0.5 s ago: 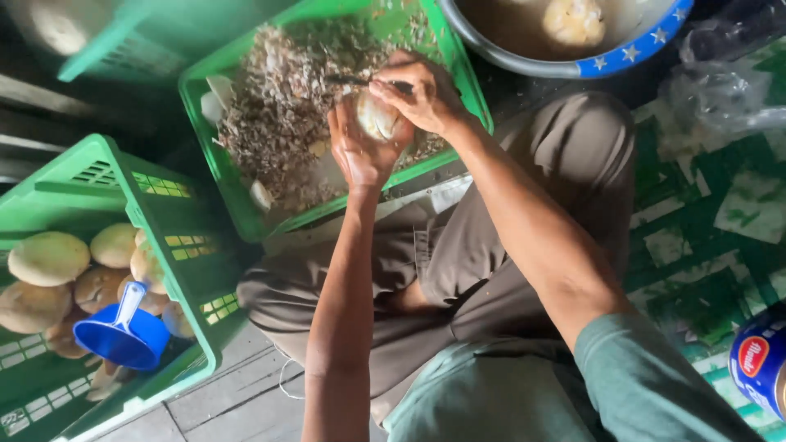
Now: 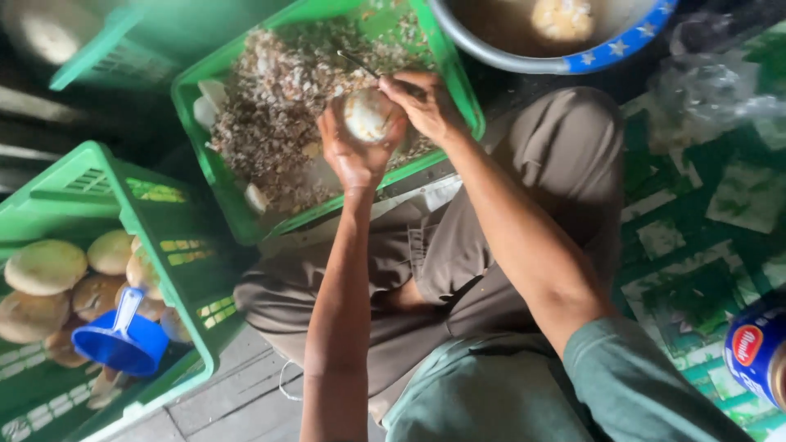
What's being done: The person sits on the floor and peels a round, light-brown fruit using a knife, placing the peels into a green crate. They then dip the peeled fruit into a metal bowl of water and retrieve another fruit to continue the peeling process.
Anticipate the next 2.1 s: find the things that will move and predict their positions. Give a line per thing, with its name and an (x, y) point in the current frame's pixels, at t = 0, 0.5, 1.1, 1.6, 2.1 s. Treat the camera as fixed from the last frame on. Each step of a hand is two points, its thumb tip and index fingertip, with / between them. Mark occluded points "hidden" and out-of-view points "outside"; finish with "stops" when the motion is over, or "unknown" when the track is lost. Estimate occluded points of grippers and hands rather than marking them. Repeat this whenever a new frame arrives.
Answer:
small dark knife: (378, 76) (382, 102) (382, 72) (395, 86) (392, 97)
left hand: (401, 121)/(345, 94) (404, 130)/(368, 90) (406, 128)/(371, 92) (410, 124)/(362, 88) (404, 128)/(364, 101)
right hand: (384, 87)/(382, 89) (382, 102)/(384, 104) (382, 96)/(385, 97) (384, 86)/(393, 84) (397, 99)/(389, 99)

